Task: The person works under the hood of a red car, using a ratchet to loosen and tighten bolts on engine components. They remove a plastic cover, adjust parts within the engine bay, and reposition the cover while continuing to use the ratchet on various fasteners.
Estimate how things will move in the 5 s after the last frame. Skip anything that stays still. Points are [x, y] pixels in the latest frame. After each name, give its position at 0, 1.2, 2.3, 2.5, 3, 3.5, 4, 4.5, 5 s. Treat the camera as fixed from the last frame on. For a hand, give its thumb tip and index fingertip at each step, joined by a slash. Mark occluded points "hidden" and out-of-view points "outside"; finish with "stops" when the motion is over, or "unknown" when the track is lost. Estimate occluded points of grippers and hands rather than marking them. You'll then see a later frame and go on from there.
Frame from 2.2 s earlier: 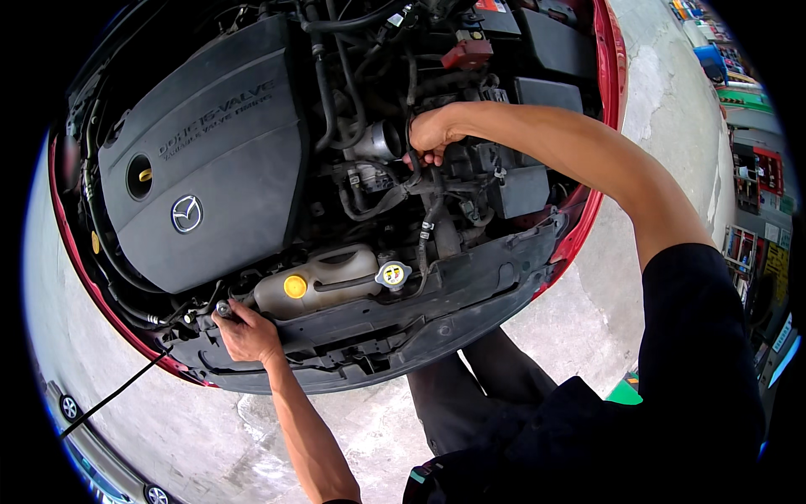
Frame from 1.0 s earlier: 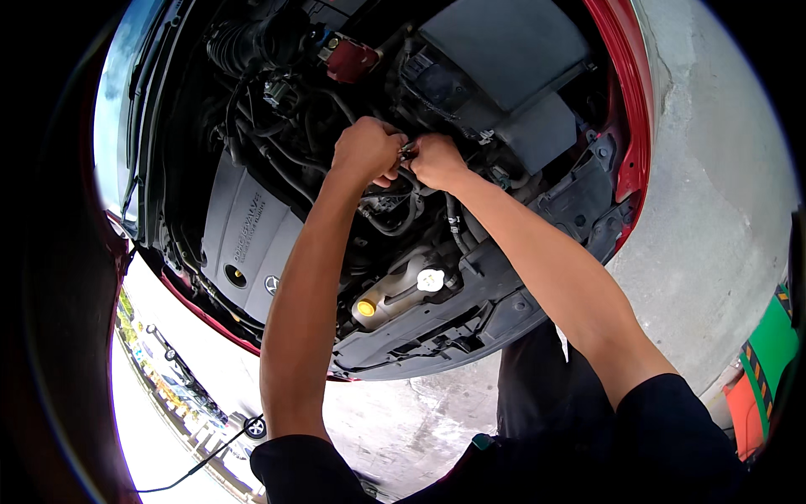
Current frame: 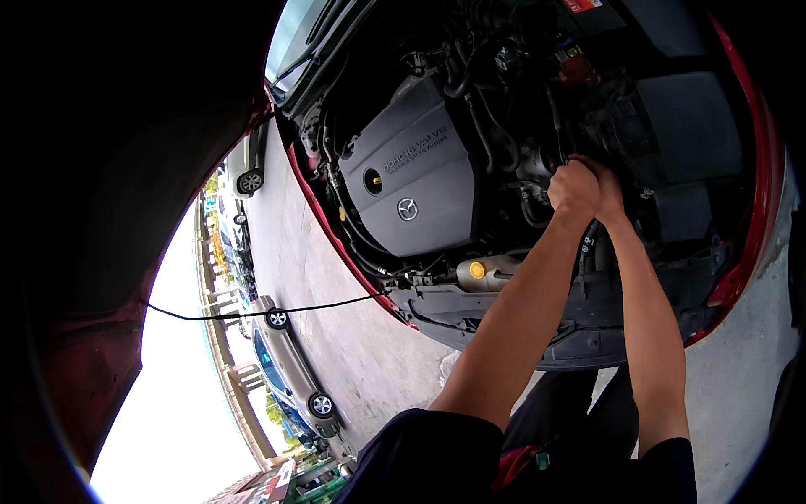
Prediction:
chrome ratchet wrench: hidden [576, 180] [507, 256] [510, 249] [514, 251] [514, 252] [508, 259] [510, 258] [490, 282]
left hand: [577, 173]/[568, 179] [563, 209]/[571, 174] [505, 266]/[501, 255] [507, 262]/[503, 249] [510, 261]/[505, 247] [510, 261]/[503, 248] [506, 267]/[499, 253] [507, 267]/[500, 254] [479, 283]/[470, 281]
right hand: [569, 174]/[565, 157] [568, 176]/[566, 170] [583, 171]/[578, 169] [585, 170]/[585, 173] [576, 171]/[591, 173] [574, 173]/[589, 175] [574, 176]/[580, 179] [574, 180]/[580, 180] [579, 182]/[584, 181]

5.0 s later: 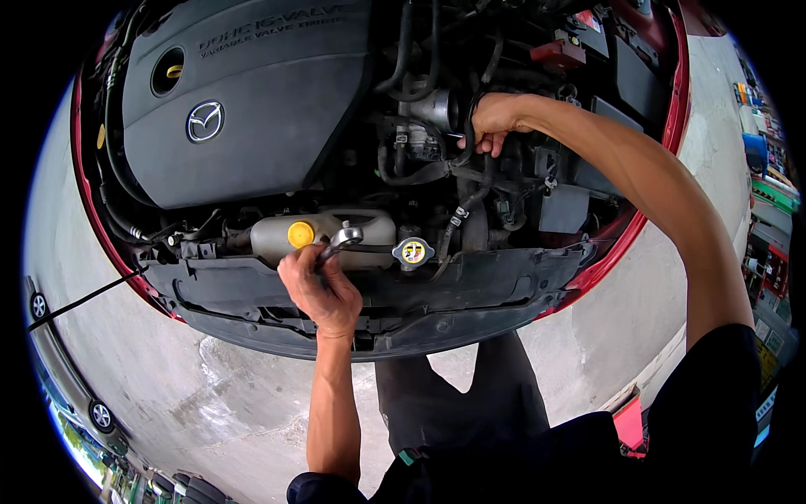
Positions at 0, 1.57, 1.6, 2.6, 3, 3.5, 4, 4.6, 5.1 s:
chrome ratchet wrench: [331, 248] [203, 264] [202, 262] [191, 261] stops
left hand: [313, 249]/[298, 246] [202, 266]/[201, 272] [202, 264]/[201, 270] stops

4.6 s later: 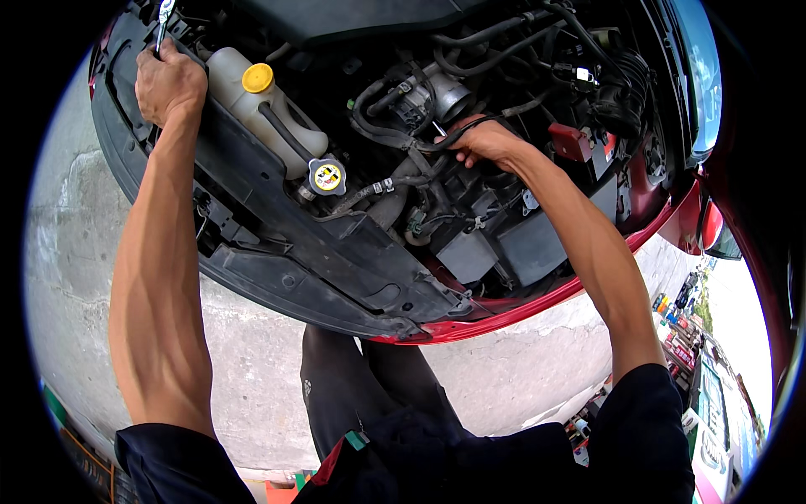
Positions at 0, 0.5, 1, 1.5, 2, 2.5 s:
right hand: [442, 141]/[443, 146] [434, 143]/[444, 147] [435, 138]/[441, 140] [429, 127]/[435, 133] [433, 127]/[441, 135] [450, 135]/[439, 137]

